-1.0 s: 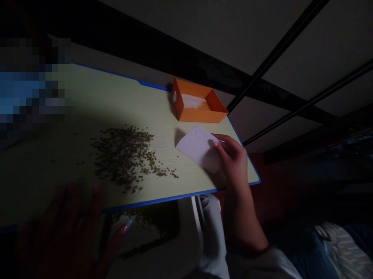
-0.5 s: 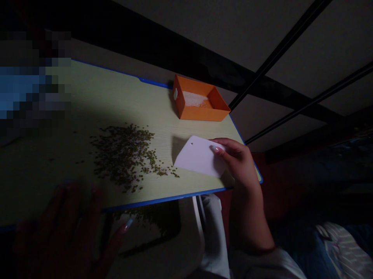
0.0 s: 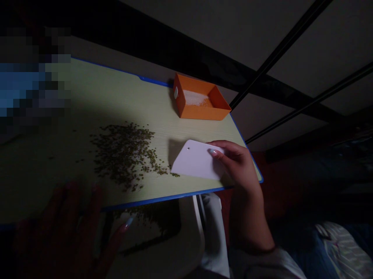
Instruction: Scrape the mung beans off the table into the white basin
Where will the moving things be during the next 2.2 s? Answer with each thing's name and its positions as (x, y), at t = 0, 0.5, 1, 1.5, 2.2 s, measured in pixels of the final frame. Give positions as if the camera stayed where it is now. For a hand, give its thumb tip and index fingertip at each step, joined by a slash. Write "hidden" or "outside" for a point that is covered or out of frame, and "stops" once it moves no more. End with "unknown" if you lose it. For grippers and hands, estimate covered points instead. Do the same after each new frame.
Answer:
white plastic scraper: (196, 160) (191, 166) (179, 184) (199, 151) (189, 142)
left hand: (125, 226)/(99, 190) (125, 224)/(100, 189) (114, 227)/(99, 192) (106, 227)/(96, 192) (112, 225)/(98, 189)
right hand: (211, 151)/(207, 148) (205, 157)/(201, 152) (194, 172)/(187, 166) (214, 144)/(212, 141) (203, 136)/(200, 133)

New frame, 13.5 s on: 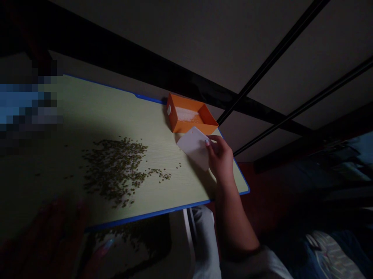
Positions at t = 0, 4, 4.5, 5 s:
white plastic scraper: (195, 147) (199, 175) (186, 192) (190, 182)
right hand: (208, 142)/(205, 140) (213, 166)/(210, 162) (201, 180)/(198, 177) (205, 173)/(203, 169)

